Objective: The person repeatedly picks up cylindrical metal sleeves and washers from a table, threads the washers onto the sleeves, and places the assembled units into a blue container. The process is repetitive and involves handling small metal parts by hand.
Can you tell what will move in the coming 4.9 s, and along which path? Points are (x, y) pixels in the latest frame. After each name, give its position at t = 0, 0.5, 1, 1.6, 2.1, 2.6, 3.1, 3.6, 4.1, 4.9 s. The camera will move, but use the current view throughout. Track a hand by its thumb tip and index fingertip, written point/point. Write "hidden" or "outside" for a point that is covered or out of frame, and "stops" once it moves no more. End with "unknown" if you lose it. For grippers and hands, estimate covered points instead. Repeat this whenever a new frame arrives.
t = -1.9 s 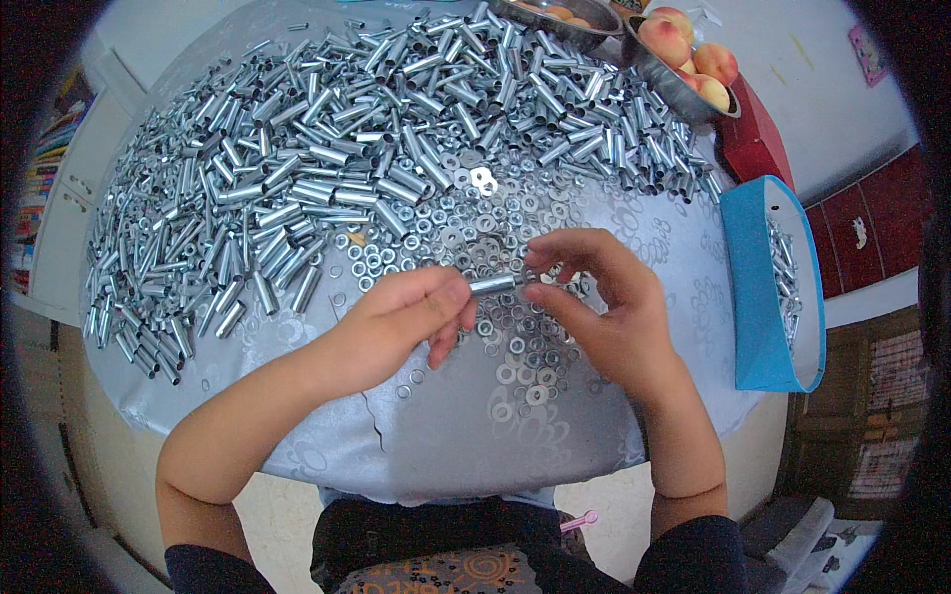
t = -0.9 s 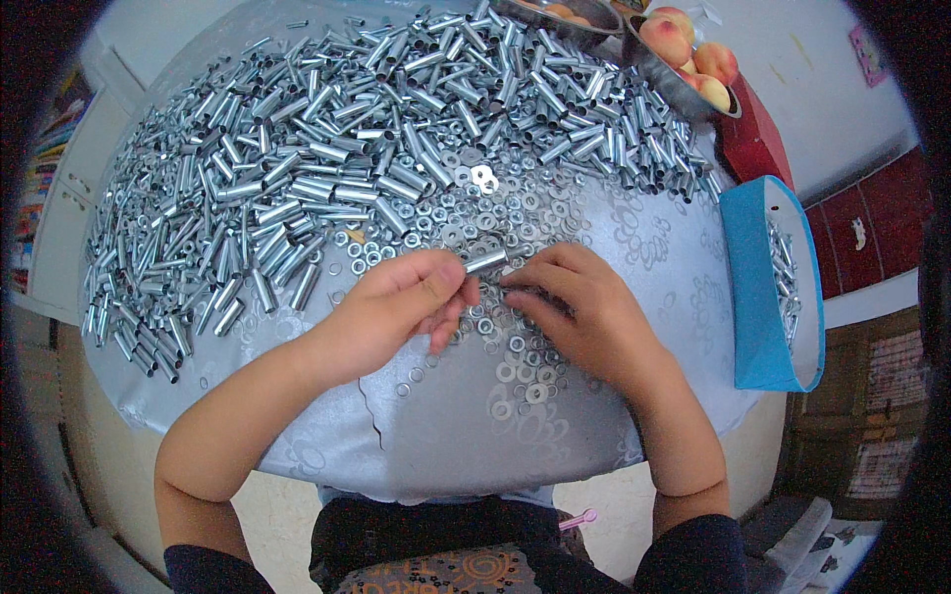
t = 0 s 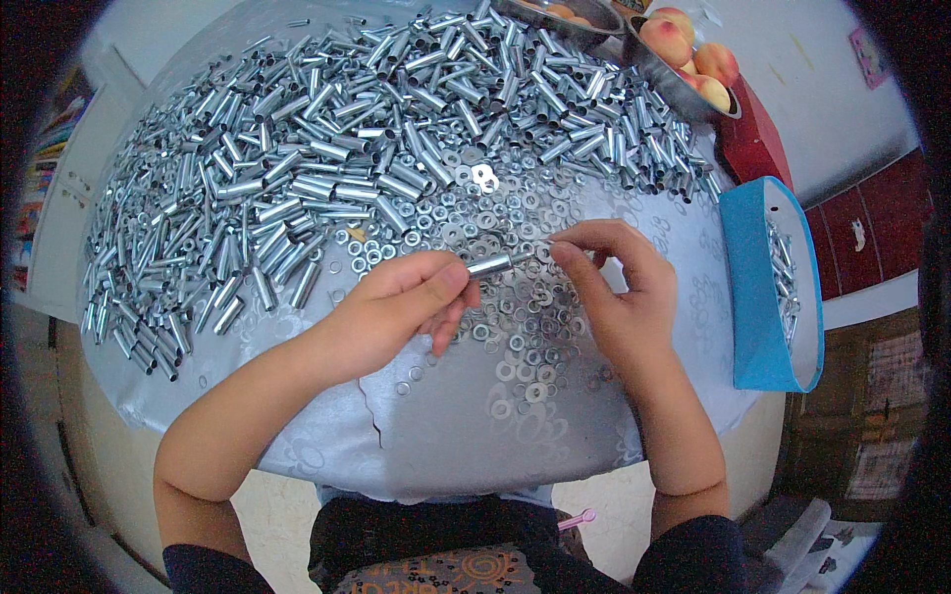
small metal washer: (545, 248) (540, 253) (524, 265) (509, 267) (503, 264) (503, 263) (504, 263) hidden hidden hidden
metal hex nut: hidden hidden hidden hidden hidden hidden (535, 265) (530, 269) (531, 274) (529, 285)
left hand: (460, 264)/(471, 308) (461, 268)/(472, 308) (461, 269)/(472, 309) (441, 246)/(456, 293) (440, 246)/(459, 291) (440, 246)/(461, 291) (441, 243)/(460, 291) (450, 261)/(465, 302) (456, 268)/(474, 309) (464, 281)/(474, 311)
right hand: (555, 259)/(557, 247) (553, 261)/(556, 245) (539, 274)/(539, 254) (530, 291)/(532, 261) (535, 299)/(529, 272) (527, 314)/(517, 290) (533, 282)/(542, 255) (530, 285)/(533, 254) (537, 290)/(533, 253) (522, 307)/(531, 273)

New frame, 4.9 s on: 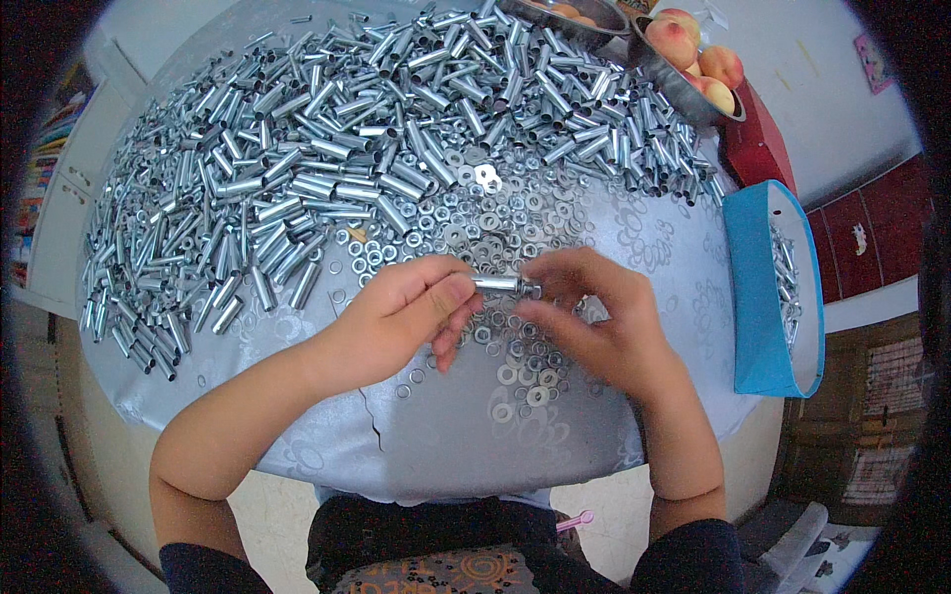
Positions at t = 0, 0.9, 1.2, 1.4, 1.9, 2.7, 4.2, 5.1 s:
metal sleeve with bolt: (496, 284) (498, 294) (497, 294) (499, 296) (498, 290) (499, 298) (508, 336) hidden
metal hex nut: (530, 288) (532, 298) (529, 301) (530, 303) (531, 291) (528, 304) (544, 333) hidden
left hand: (465, 283)/(475, 313) (470, 284)/(476, 315) (469, 283)/(475, 316) (469, 282)/(472, 316) (470, 280)/(474, 316) (470, 286)/(474, 323) (478, 362)/(484, 324) (412, 249)/(439, 223)
right hand: (523, 311)/(533, 276) (522, 325)/(539, 290) (522, 321)/(546, 287) (522, 325)/(543, 289) (527, 308)/(544, 297) (522, 327)/(534, 298) (530, 286)/(571, 355) (679, 186)/(646, 188)

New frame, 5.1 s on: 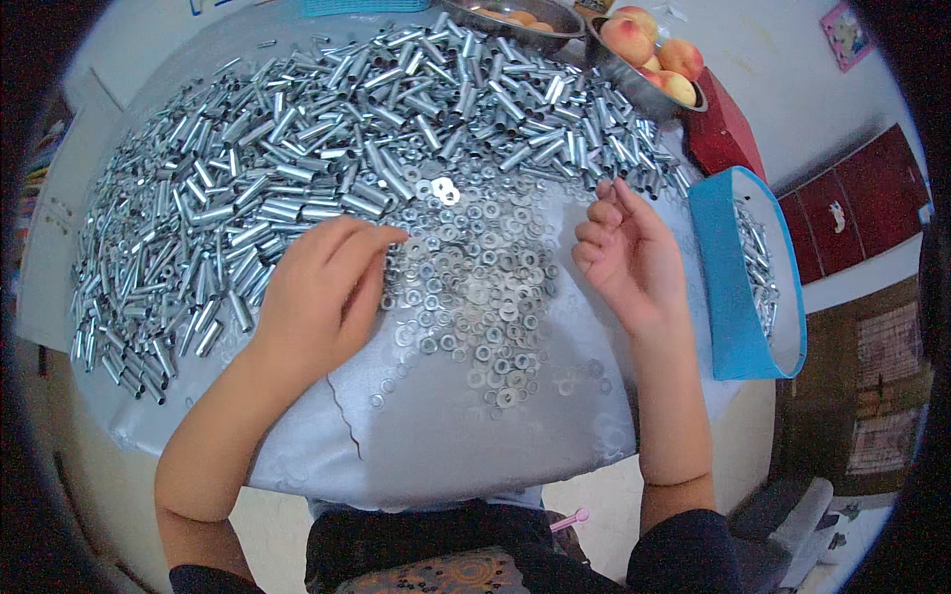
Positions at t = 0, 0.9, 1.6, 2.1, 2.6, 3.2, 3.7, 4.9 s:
metal sleeve: hidden hidden (353, 201) (425, 269) (429, 299) (439, 319) (436, 326) (434, 284)
metal bolt: hidden hidden hidden (477, 298) (502, 289) (507, 291) (444, 305) (456, 295)
left hand: (373, 265)/(396, 237) (343, 260)/(358, 237) (361, 231)/(361, 193) (434, 297)/(432, 254) (435, 315)/(432, 283) (452, 334)/(447, 293) (445, 316)/(462, 279) (407, 271)/(419, 264)
right hand: (634, 181)/(600, 186) (470, 330)/(460, 288) (468, 324)/(459, 282) (464, 328)/(469, 303) (499, 299)/(493, 279) (510, 287)/(477, 258) (475, 356)/(464, 238) (497, 284)/(496, 261)

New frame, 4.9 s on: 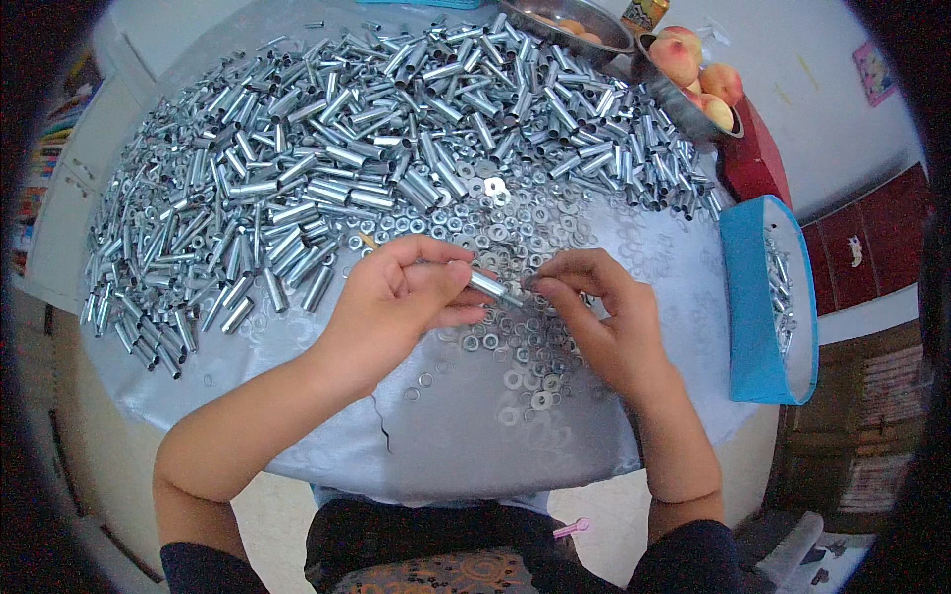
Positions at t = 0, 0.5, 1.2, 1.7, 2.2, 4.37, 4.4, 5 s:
metal sleeve: (484, 282) (485, 273) (515, 310) (497, 253) (504, 273) (507, 275) (505, 274) (509, 284)
metal bolt: (505, 296) (507, 285) (540, 320) (525, 249) hidden hidden hidden hidden
flat metal washer: (529, 282) (523, 296) (535, 318) (521, 250) (526, 271) (532, 274) (529, 272) (534, 284)
metal hex nut: hidden hidden hidden hidden hidden (499, 344) (500, 343) (552, 286)
left hand: (461, 266)/(470, 261) (455, 259)/(465, 255) (483, 291)/(487, 289) (460, 261)/(472, 264) (471, 270)/(474, 273) (472, 268)/(473, 270) (471, 269)/(471, 271) (473, 280)/(478, 281)
right hand: (546, 289)/(546, 266) (534, 312)/(532, 282) (526, 338)/(545, 300) (520, 339)/(525, 305) (533, 317)/(536, 294) (512, 358)/(511, 330) (515, 356)/(516, 327) (550, 306)/(558, 269)

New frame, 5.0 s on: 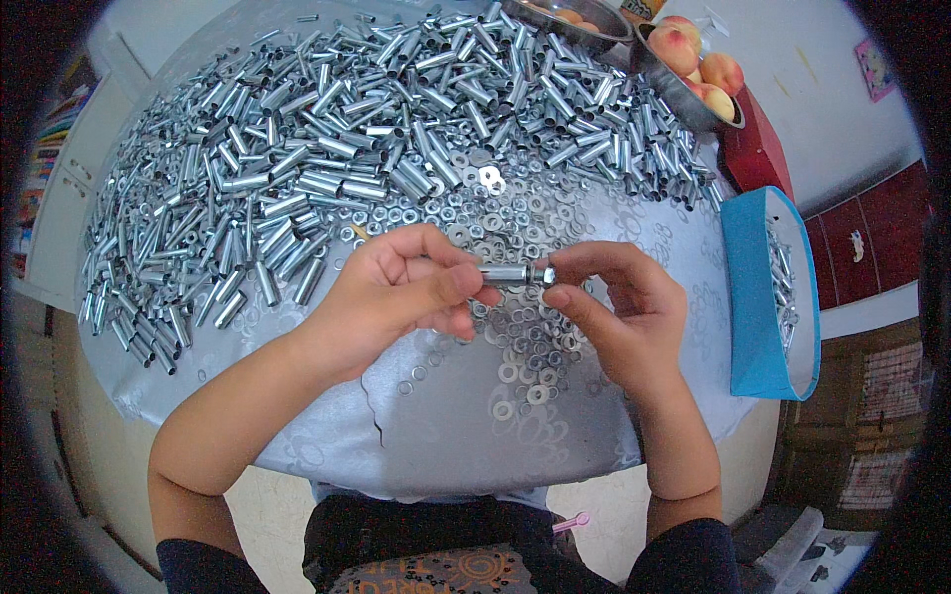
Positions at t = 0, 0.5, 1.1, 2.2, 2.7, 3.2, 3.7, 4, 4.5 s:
metal sleeve: (504, 275) (503, 279) (506, 292) (509, 293) (513, 303) stops
metal hex nut: (548, 276) (543, 281) (544, 298) (543, 298) (547, 311) stops
left hand: (466, 271)/(472, 272) (468, 284)/(467, 272) (472, 290)/(470, 277) (473, 293)/(474, 281) (479, 302)/(477, 289) stops
right hand: (546, 297)/(554, 259) (541, 300)/(549, 270) (534, 331)/(543, 283) (536, 316)/(542, 273) (531, 333)/(541, 289) (531, 322)/(542, 282) (530, 327)/(545, 295) (534, 339)/(548, 307) (531, 325)/(548, 301)

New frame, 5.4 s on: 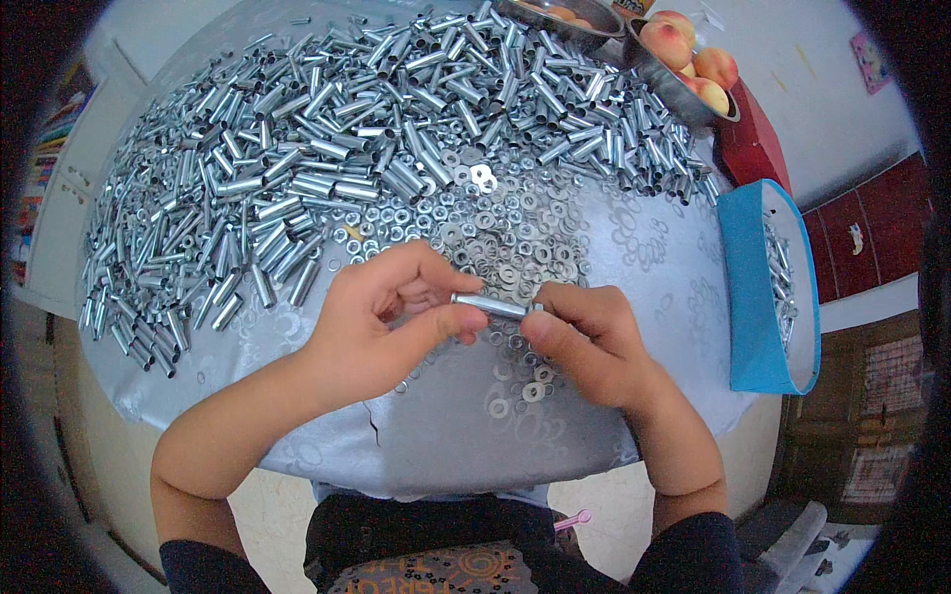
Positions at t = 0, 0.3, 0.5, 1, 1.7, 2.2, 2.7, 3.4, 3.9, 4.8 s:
metal sleeve: (492, 306) (521, 272) (701, 182) hidden hidden hidden hidden hidden hidden hidden
metal sleeve: hidden hidden hidden hidden hidden hidden hidden (470, 244) (472, 280) (476, 287)
metal bolt: hidden hidden hidden hidden hidden hidden hidden (514, 240) (556, 249) (516, 271)
left hand: (469, 322)/(469, 291) (470, 322)/(452, 236) (468, 320)/(443, 226) (460, 304)/(442, 226) (307, 220)/(323, 178) (308, 226)/(335, 184) (335, 223)/(340, 212) (491, 264)/(494, 231) (496, 295)/(484, 246) (499, 305)/(485, 246)
right hand: (521, 328)/(543, 346) (570, 262)/(566, 308) (732, 214)/(687, 228) (758, 197)/(739, 193) (535, 288)/(535, 270) (518, 307)/(512, 292) (500, 311)/(497, 294) (521, 255)/(524, 225) (562, 260)/(573, 226) (544, 271)/(540, 236)

